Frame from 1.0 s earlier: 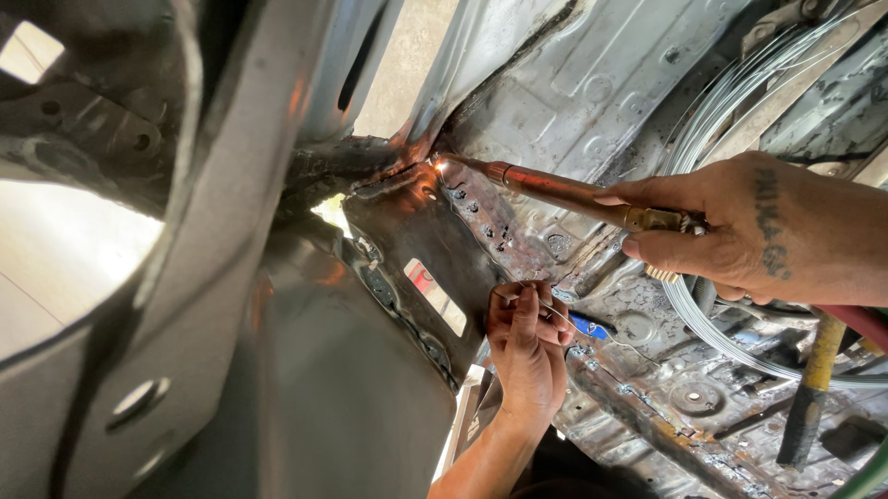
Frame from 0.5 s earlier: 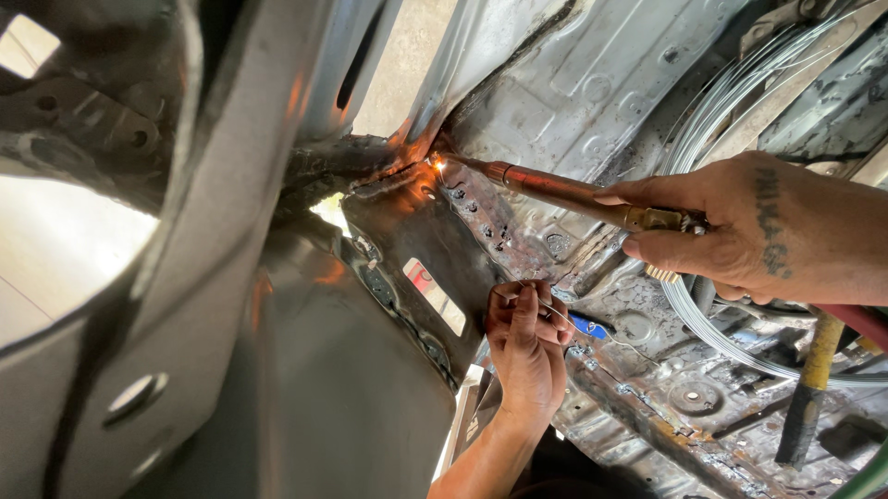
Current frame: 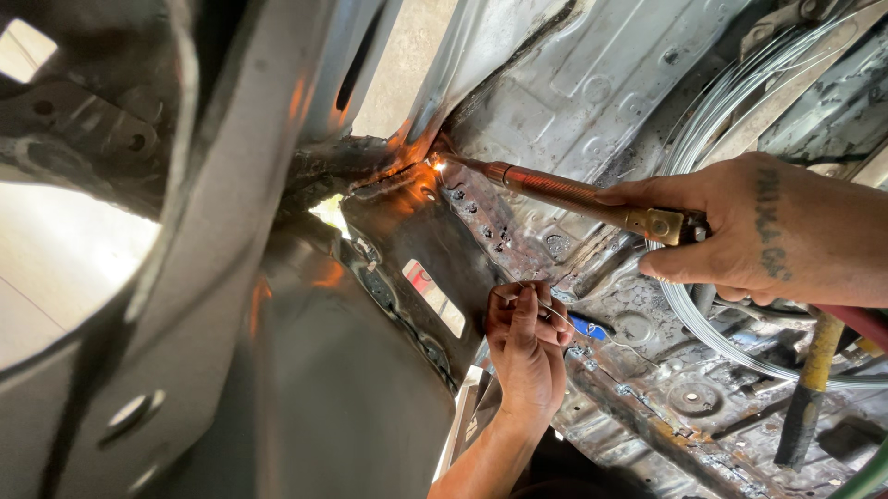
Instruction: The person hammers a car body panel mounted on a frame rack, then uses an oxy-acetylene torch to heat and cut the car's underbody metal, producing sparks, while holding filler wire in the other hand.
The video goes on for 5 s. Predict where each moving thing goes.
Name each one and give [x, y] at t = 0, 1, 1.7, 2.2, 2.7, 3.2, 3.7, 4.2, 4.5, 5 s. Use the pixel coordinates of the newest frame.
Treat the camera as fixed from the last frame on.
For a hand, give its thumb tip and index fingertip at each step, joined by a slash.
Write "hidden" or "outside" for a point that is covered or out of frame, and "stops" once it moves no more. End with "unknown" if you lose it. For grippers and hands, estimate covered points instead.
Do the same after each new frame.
right hand: [644, 276]/[614, 211] [649, 278]/[610, 212] [646, 280]/[617, 213] [646, 278]/[618, 209] [643, 278]/[616, 212] [628, 259]/[620, 214] stops

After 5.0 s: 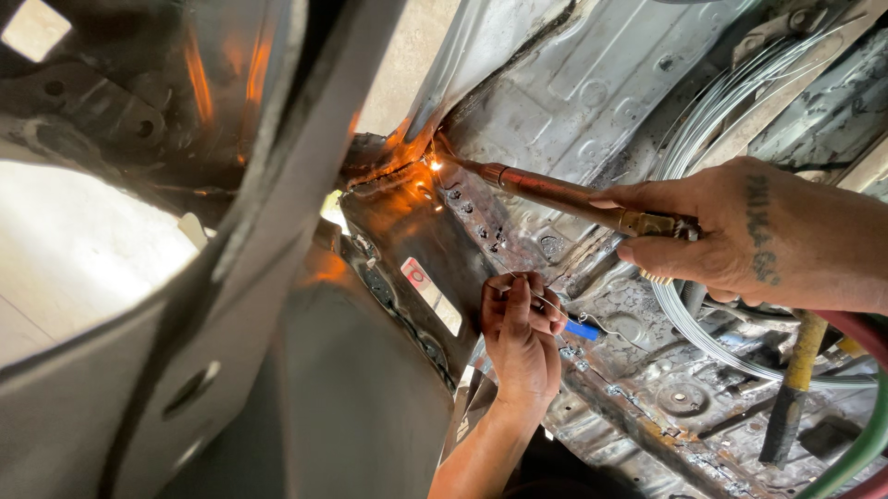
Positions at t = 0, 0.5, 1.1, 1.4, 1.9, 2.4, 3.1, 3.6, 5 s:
right hand: [624, 264]/[613, 217] [637, 277]/[613, 216] stops

